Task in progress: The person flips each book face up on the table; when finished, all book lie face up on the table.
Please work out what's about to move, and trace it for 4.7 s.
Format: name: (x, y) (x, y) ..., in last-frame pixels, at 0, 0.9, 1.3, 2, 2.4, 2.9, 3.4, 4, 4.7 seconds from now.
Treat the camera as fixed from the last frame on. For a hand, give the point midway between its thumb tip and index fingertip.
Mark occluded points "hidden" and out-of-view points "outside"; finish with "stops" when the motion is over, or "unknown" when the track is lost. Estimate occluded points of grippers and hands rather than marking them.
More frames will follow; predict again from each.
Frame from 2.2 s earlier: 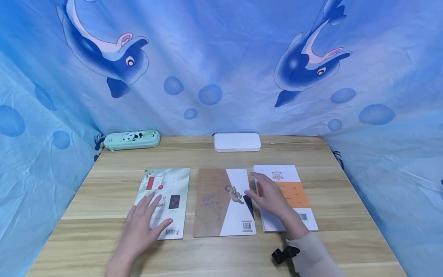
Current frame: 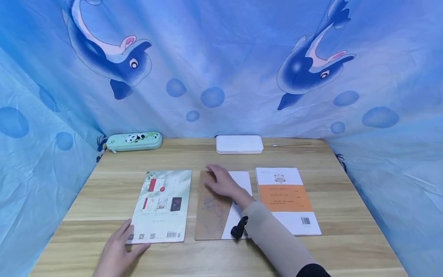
white and pale green magazine: (161, 205) (161, 205) (161, 205) (162, 205) (161, 204) (158, 200) (156, 194) (149, 190) (160, 200)
left hand: (139, 235) (138, 236) (138, 236) (138, 236) (139, 237) (126, 233) (122, 229) (121, 230) (127, 234)
right hand: (201, 174) (188, 177) (184, 178) (185, 173) (184, 174) (183, 169) (181, 158) (178, 148) (180, 162)

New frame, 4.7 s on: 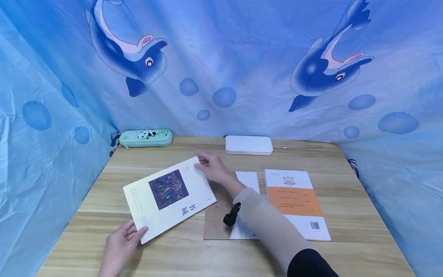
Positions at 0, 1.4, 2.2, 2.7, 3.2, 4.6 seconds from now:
left hand: (137, 228) (134, 199) (138, 198) (135, 204) (131, 215) (135, 230)
right hand: (190, 160) (205, 189) (203, 200) (203, 194) (199, 184) (189, 179)

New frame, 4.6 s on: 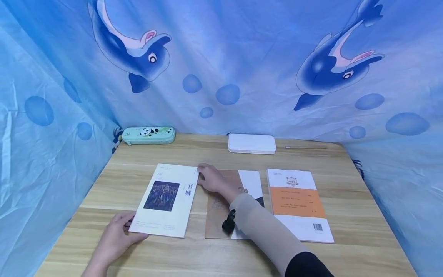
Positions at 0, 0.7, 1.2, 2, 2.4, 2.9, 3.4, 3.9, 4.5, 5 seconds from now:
left hand: (136, 227) (137, 218) (163, 207) (200, 214) (205, 217) (209, 225) stops
right hand: (191, 177) (192, 171) (210, 170) (236, 171) (244, 171) (249, 173) (250, 173) (256, 174) (258, 177) (259, 177)

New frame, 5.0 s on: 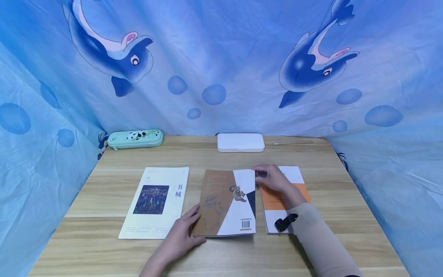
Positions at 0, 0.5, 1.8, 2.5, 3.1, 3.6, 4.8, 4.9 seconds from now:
brown and white Da Vinci book: (227, 201) (226, 197) (225, 181) (221, 177) (221, 178) (221, 185) (217, 198) (217, 198)
left hand: (199, 228) (199, 224) (187, 209) (185, 207) (188, 212) (196, 224) (192, 226) (190, 221)
right hand: (249, 174) (250, 173) (255, 156) (254, 149) (249, 149) (241, 148) (228, 168) (229, 169)

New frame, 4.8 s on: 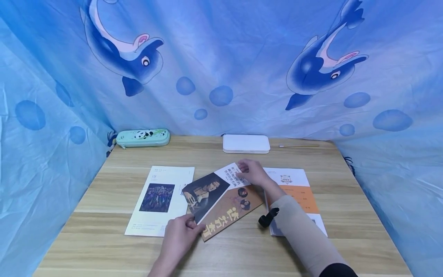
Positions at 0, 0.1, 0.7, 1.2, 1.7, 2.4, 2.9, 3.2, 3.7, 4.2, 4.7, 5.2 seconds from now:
left hand: (197, 225) (195, 220) (187, 204) (185, 197) (187, 192) (183, 198) (187, 204) (189, 207) (195, 216) (198, 223) (197, 223) (203, 213)
right hand: (234, 169) (234, 170) (243, 177) (245, 188) (246, 196) (246, 190) (246, 185) (245, 179) (240, 179) (238, 179) (238, 178) (246, 171)

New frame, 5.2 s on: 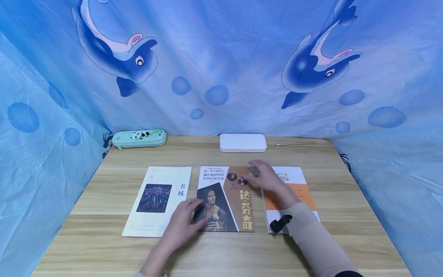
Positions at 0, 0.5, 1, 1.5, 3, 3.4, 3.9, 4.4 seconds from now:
left hand: (201, 213) (223, 212) (238, 216) (250, 220) (270, 230) (270, 230) (270, 230) (267, 228)
right hand: (243, 170) (255, 171) (271, 174) (285, 178) (307, 175) (301, 170) (299, 174) (302, 177)

